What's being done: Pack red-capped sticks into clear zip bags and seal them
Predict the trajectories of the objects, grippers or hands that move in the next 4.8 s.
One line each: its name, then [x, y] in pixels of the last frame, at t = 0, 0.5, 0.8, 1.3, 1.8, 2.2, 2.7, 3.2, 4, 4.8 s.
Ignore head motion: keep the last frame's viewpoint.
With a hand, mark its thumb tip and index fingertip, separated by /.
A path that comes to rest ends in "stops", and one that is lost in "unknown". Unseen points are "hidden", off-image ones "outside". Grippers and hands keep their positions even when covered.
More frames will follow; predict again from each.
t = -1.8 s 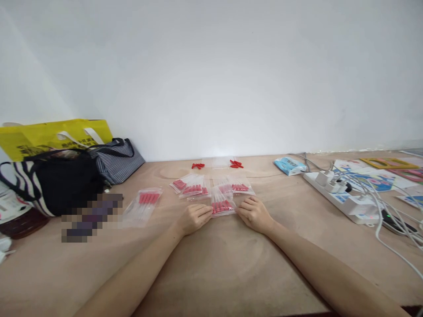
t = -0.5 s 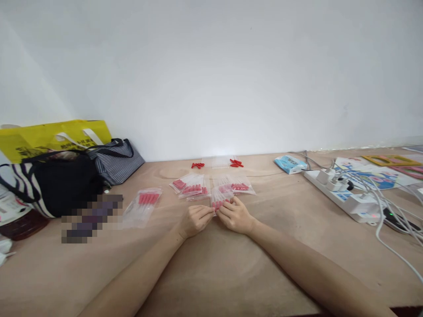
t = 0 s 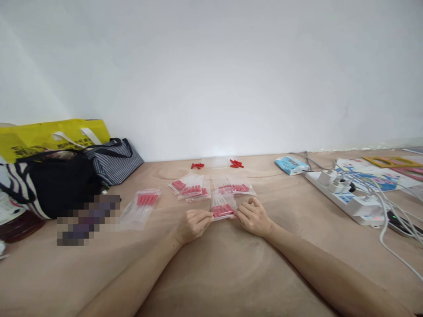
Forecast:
clear zip bag of red-capped sticks: [222, 206] [220, 207] [229, 195] [249, 185] [252, 187] stops
clear zip bag of red-capped sticks: [192, 186] [192, 186] [192, 186] [194, 187] [211, 207] [218, 208] [222, 206] [221, 206] [220, 203] [218, 204]
left hand: [211, 219]/[213, 221] [211, 223]/[213, 219] [187, 198]/[191, 188] [185, 194]/[189, 192] [207, 218]/[214, 218] [215, 221]/[216, 221] [210, 219]/[211, 220] [208, 216]/[210, 220] [224, 217]/[225, 217] [218, 216]/[221, 216]
right hand: [232, 215]/[240, 219] [232, 215]/[228, 217] [243, 201]/[243, 202] [256, 190]/[259, 193] [237, 218]/[238, 209] [234, 218]/[233, 221] [235, 218]/[237, 220] [234, 218]/[239, 221] [229, 216]/[231, 219] [230, 216]/[229, 218]

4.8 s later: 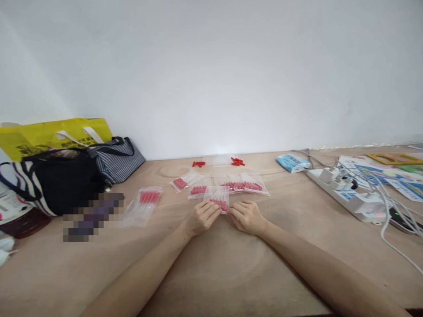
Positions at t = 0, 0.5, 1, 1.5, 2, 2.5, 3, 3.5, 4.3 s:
clear zip bag of red-capped sticks: [219, 201] [218, 201] [217, 202] [213, 191] [217, 183] stops
clear zip bag of red-capped sticks: [200, 188] [200, 188] [200, 188] [200, 188] [200, 191] [200, 193] [220, 212] stops
left hand: [219, 213]/[221, 213] [211, 212]/[212, 213] [208, 209]/[206, 205] [211, 194]/[208, 190] [208, 187]/[206, 182] [192, 204]/[198, 200] [215, 224]/[223, 220] [211, 227]/[217, 222] [209, 223]/[211, 227]
right hand: [230, 213]/[230, 215] [231, 213]/[231, 215] [232, 211]/[233, 214] [235, 217]/[229, 211] [240, 214]/[231, 211] [239, 213]/[232, 212] [232, 233]/[232, 224] [239, 219]/[237, 222] [236, 219]/[240, 224]

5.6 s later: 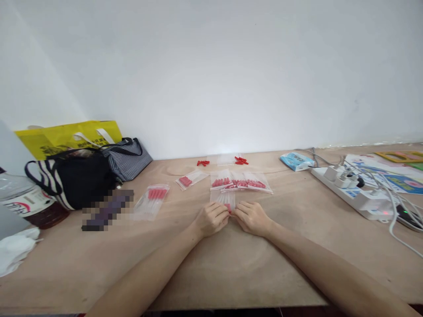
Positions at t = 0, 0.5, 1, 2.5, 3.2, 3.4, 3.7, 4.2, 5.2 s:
clear zip bag of red-capped sticks: [223, 202] [223, 204] [220, 211] [204, 182] stops
clear zip bag of red-capped sticks: [188, 180] [188, 180] [188, 180] [189, 180] [209, 214] [223, 209] [223, 208] [223, 208] [226, 205]
left hand: [228, 216]/[229, 218] [214, 215]/[212, 219] [214, 209]/[205, 201] [189, 182]/[183, 182] [208, 212]/[205, 205] [226, 210]/[222, 207] [216, 229]/[215, 207] [214, 219]/[217, 222] [217, 216]/[220, 217]
right hand: [234, 215]/[236, 218] [237, 213]/[240, 216] [234, 221]/[238, 224] [241, 213]/[239, 214] [241, 213]/[239, 213] [242, 215]/[239, 211] [243, 218]/[239, 216] [235, 227]/[236, 223] [240, 215]/[241, 219]

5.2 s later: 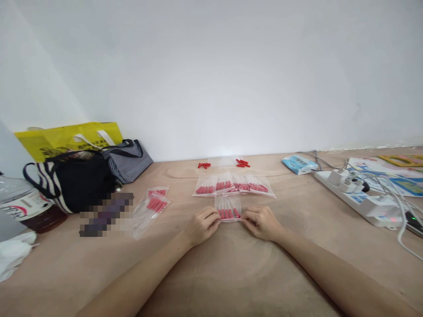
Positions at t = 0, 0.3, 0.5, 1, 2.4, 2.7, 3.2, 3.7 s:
clear zip bag of red-capped sticks: [229, 210] [227, 208] [227, 209] [228, 210] [220, 182] stops
clear zip bag of red-capped sticks: [152, 210] [152, 210] [152, 210] [152, 210] [152, 210] [149, 208] [176, 215] [226, 208]
left hand: [219, 220]/[223, 221] [235, 222]/[237, 224] [233, 222]/[236, 224] [216, 222]/[219, 226] [214, 182]/[211, 181] [177, 196]/[170, 187] [188, 228]/[192, 215] [222, 232]/[241, 230]
right hand: [243, 220]/[244, 224] [239, 222]/[241, 225] [237, 223]/[239, 224] [242, 221]/[243, 224] [240, 223]/[239, 226] [240, 223]/[240, 225] [241, 222]/[241, 224] [250, 226]/[242, 218]

